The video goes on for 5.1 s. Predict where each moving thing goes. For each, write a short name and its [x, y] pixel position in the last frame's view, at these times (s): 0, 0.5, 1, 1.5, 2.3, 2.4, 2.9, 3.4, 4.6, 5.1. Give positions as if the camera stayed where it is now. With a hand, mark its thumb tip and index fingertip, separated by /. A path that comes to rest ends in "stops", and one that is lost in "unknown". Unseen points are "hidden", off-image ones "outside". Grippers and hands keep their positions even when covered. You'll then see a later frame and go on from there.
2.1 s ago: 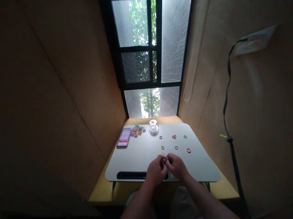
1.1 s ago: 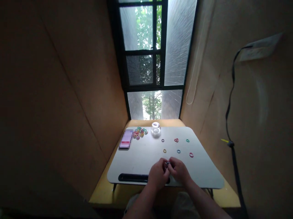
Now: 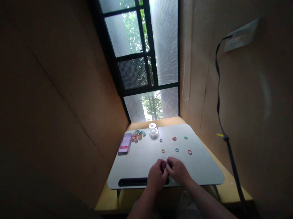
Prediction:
left hand: [166, 167]/[166, 166] [166, 167]/[166, 164] [167, 165]/[167, 163] [166, 167]/[166, 165] [166, 169]/[166, 167] [166, 169]/[166, 167] [166, 169]/[166, 167] [166, 171]/[166, 169] [162, 164]/[165, 162] [162, 162]/[164, 164]

